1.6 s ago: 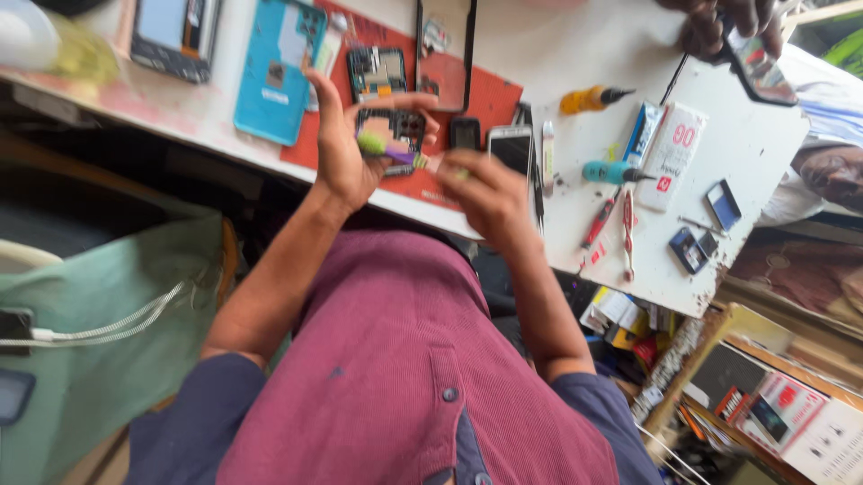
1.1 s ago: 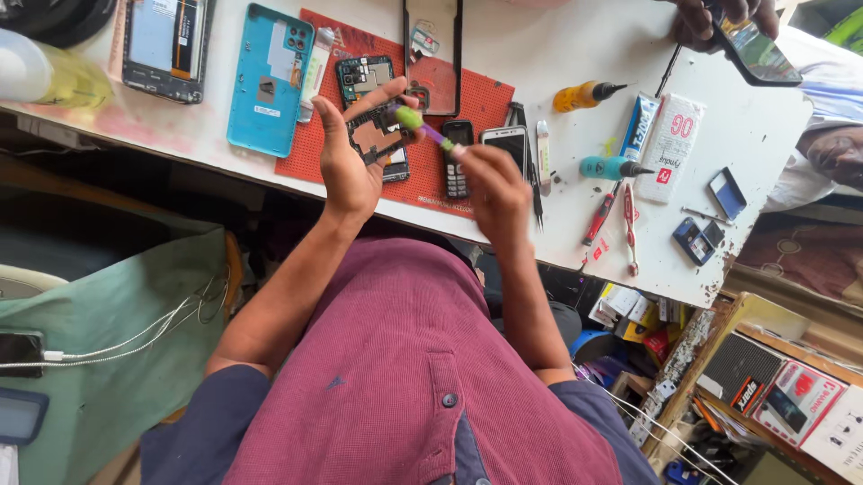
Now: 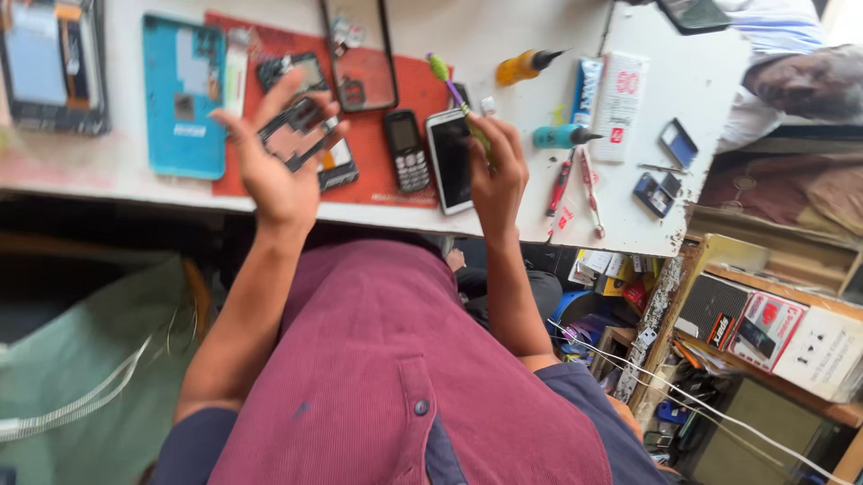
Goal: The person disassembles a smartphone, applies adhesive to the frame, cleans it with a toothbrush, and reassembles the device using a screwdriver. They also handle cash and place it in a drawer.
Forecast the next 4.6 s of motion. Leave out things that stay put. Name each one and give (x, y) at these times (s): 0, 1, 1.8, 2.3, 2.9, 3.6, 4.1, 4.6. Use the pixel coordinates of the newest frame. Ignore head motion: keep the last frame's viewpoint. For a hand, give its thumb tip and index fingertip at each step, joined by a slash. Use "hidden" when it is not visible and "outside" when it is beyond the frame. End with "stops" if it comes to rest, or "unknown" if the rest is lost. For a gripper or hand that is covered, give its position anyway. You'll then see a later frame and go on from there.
yellow squeeze bottle with black nozzle: (522, 67) (382, 147) (372, 140) (378, 136) (356, 151) (431, 126) (534, 65) (503, 74)
black phone inner frame cover: (297, 133) (276, 125) (283, 126) (283, 128) (292, 128) stops
left hand: (211, 115)/(297, 71) (182, 101)/(269, 77) (190, 103)/(280, 81) (189, 105)/(279, 81) (197, 105)/(288, 81) (201, 101)/(293, 81) (189, 100)/(282, 81) (191, 98)/(286, 78)
right hand: (475, 142)/(475, 118) (369, 163)/(399, 127) (361, 154)/(387, 121) (369, 148)/(397, 117) (348, 167)/(374, 132) (418, 133)/(447, 111) (519, 73)/(555, 48) (492, 99)/(515, 85)

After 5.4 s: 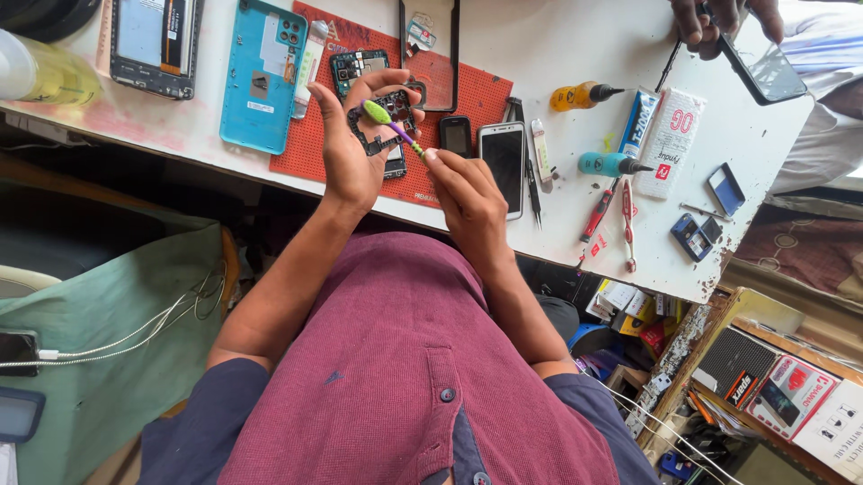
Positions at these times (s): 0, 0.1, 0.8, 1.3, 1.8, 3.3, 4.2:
green and purple toothbrush: (414, 145) (398, 160) (407, 167) (395, 167) (440, 132) (436, 130) (396, 159)
left hand: (306, 88)/(401, 78) (307, 91)/(404, 78) (302, 90)/(399, 72) (309, 97)/(387, 55) (317, 92)/(387, 50) (321, 87)/(393, 56) (300, 69)/(398, 59)
right hand: (429, 180)/(426, 159) (430, 181)/(427, 161) (423, 197)/(418, 174) (434, 181)/(428, 161) (444, 170)/(443, 153) (438, 176)/(437, 160) (413, 193)/(413, 171)

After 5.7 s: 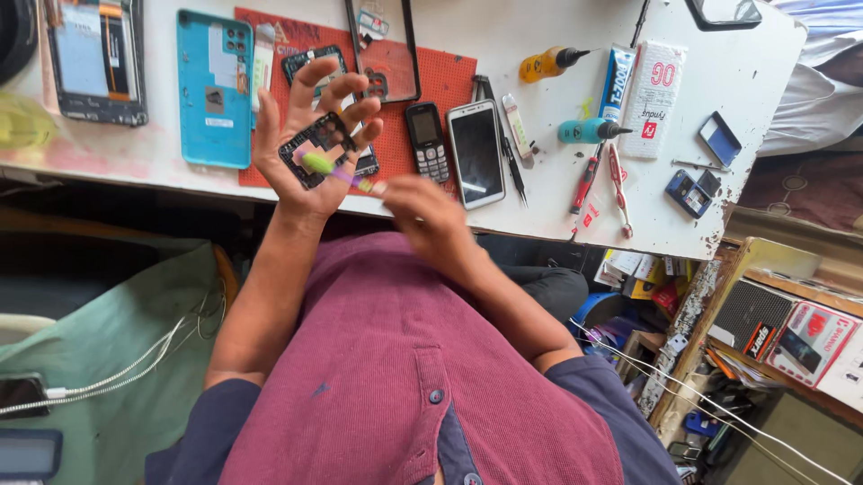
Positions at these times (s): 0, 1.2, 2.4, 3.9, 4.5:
green and purple toothbrush: (361, 185) (519, 128) stops
black phone inner frame cover: (317, 150) (298, 146) (297, 123) (337, 138) (325, 76)
white smartphone: (476, 154) (484, 152) (479, 152) (496, 158) (486, 159)
left hand: (254, 92)/(326, 65) (258, 103)/(279, 106) (291, 118)/(276, 93) (325, 134)/(315, 116) (300, 72)/(299, 55)
right hand: (391, 190)/(385, 168) (479, 184)/(497, 159) (497, 162)/(512, 135) (440, 191)/(469, 157) (340, 73)/(339, 53)

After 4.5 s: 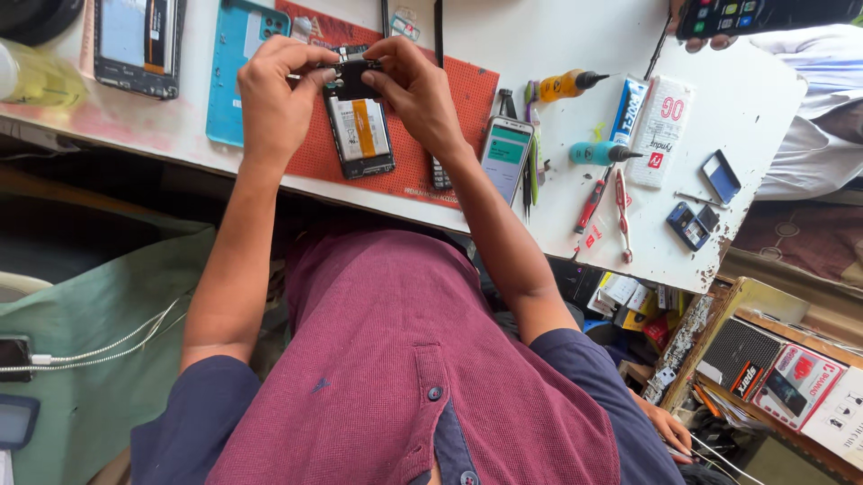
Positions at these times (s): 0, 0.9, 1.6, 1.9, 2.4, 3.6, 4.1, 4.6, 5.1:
left hand: (330, 73)/(332, 57) (323, 69)/(332, 54) (314, 66)/(317, 53) (310, 68)/(315, 53) (325, 86)/(314, 57) (346, 93)/(354, 75) (380, 126)/(359, 82) (394, 131)/(365, 84) (397, 136)/(364, 91)
right hand: (367, 77)/(368, 59) (524, 122)/(496, 159) (356, 85)/(346, 43) (355, 87)/(343, 45) (364, 116)/(357, 73) (374, 113)/(368, 89) (433, 100)/(428, 80) (493, 129)/(490, 114) (417, 71)/(422, 65)

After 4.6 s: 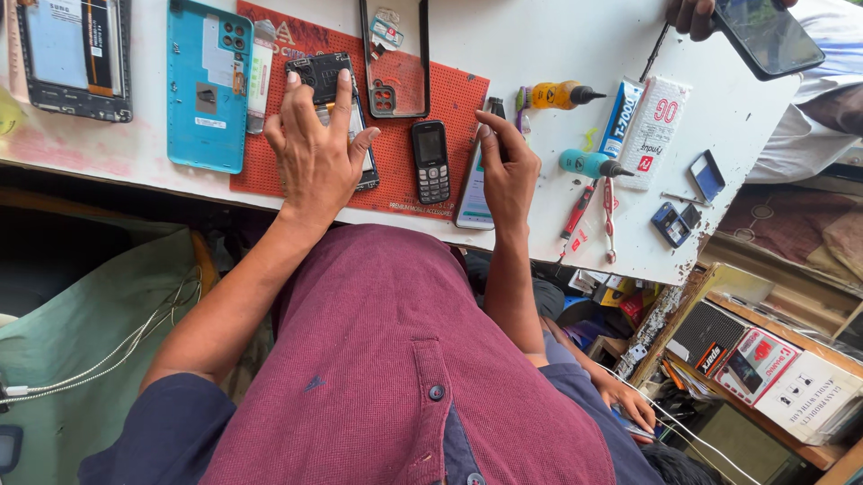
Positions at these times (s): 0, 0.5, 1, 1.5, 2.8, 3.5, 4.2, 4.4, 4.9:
small dark screwdriver: (492, 106) (492, 106) (492, 106) (492, 106) (380, 42) (362, 49) (358, 48) stops
left hand: (377, 130)/(344, 78) (381, 136)/(343, 86) (378, 133)/(345, 88) (379, 133)/(348, 92) stops
right hand: (482, 127)/(479, 111) (400, 65)/(405, 59) (363, 63)/(367, 55) (346, 56)/(348, 48) (403, 41)/(414, 23) (386, 47)/(393, 31) (380, 45)/(386, 27) (365, 50)/(374, 28) (371, 50)/(380, 24)

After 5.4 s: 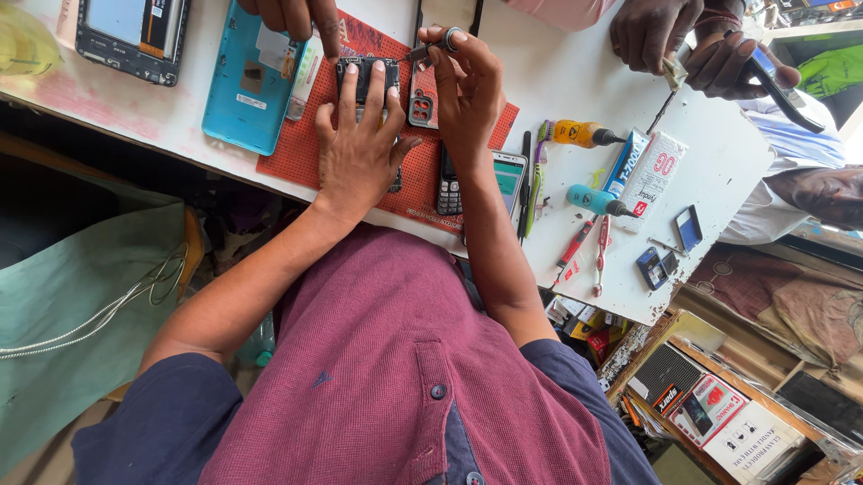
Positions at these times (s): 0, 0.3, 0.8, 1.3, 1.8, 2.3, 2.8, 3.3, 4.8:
right hand: (436, 58)/(454, 37) (436, 59)/(455, 40) (435, 58)/(455, 38) (429, 61)/(449, 43) (435, 58)/(456, 42) (427, 58)/(450, 42) (410, 61)/(428, 47) (416, 56)/(446, 44) (432, 61)/(463, 45)

